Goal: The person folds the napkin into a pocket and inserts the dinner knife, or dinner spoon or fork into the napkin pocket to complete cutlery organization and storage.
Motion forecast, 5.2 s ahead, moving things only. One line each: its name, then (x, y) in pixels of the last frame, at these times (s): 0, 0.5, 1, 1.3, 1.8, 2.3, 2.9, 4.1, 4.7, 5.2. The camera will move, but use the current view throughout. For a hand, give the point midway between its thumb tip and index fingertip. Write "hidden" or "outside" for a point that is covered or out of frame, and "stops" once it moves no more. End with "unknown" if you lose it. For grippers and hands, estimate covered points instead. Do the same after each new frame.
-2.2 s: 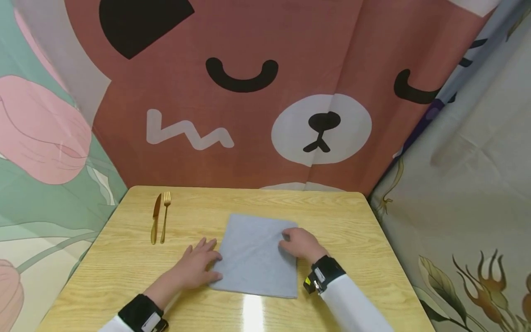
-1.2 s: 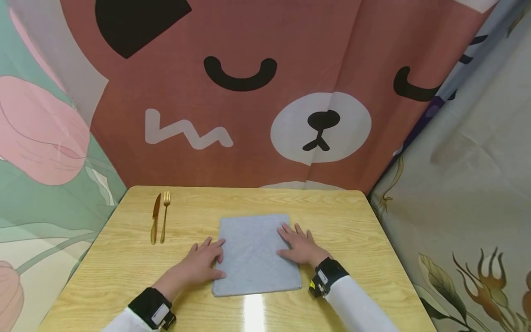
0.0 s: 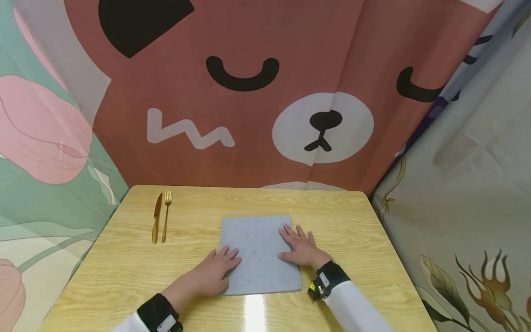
left hand: (236, 269) (246, 286) (247, 284) (247, 284) (247, 285) (247, 282) (247, 279) (245, 276) (236, 282) (227, 281)

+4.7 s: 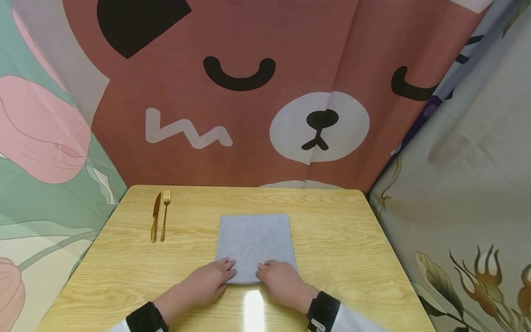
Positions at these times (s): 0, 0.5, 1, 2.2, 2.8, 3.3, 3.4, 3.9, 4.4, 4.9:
left hand: (235, 280) (226, 279) (224, 280) (222, 275) (221, 273) (218, 263) (217, 262) (218, 254) (220, 250) (222, 250)
right hand: (266, 282) (276, 278) (285, 279) (291, 273) (294, 270) (294, 260) (293, 258) (291, 252) (291, 249) (293, 248)

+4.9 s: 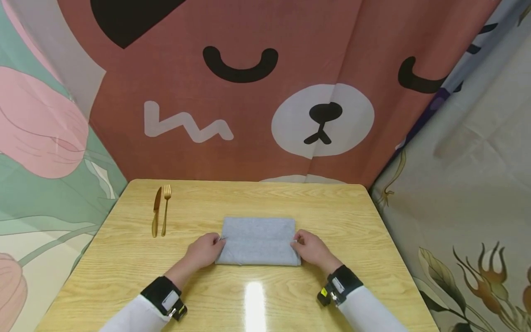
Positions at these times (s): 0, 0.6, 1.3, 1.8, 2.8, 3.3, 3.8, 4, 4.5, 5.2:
left hand: (223, 246) (223, 244) (224, 245) (223, 247) (220, 242) (229, 225) (233, 224) stops
right hand: (295, 244) (295, 242) (296, 243) (296, 243) (297, 242) (292, 224) (285, 222) (285, 225) (288, 228) (288, 223)

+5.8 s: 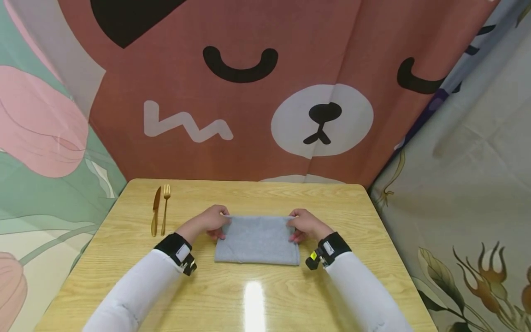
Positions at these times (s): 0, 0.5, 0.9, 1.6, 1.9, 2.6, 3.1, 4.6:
gray-blue cloth napkin: (257, 240) (258, 241) (257, 243) (257, 250) stops
left hand: (231, 222) (230, 223) (228, 228) (224, 246) (223, 253) (224, 259) (224, 259) (249, 266)
right hand: (289, 223) (290, 224) (292, 229) (294, 248) (295, 253) (295, 263) (294, 261) (265, 263)

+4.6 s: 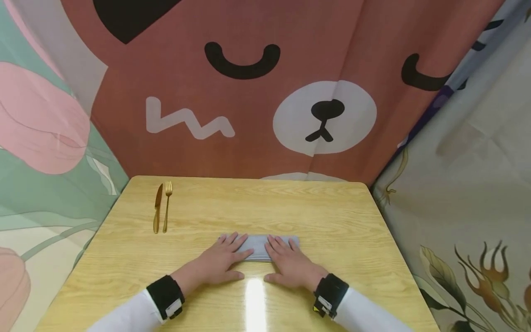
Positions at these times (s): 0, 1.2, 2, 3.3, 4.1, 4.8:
left hand: (250, 263) (236, 253) (232, 256) (234, 238) (235, 251) (229, 256)
right hand: (267, 261) (270, 262) (265, 263) (242, 242) (244, 227) (242, 226)

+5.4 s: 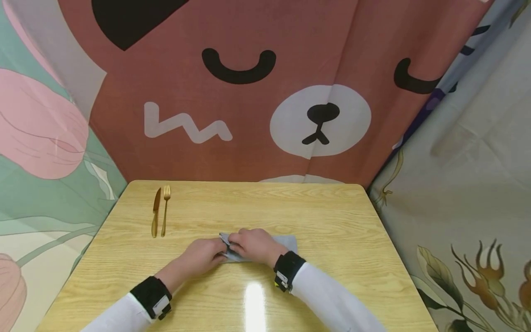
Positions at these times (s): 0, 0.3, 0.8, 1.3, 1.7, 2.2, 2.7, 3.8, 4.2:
right hand: (233, 247) (232, 252) (229, 250) (226, 254) (227, 257) (224, 262) (224, 266) (224, 261) (223, 262)

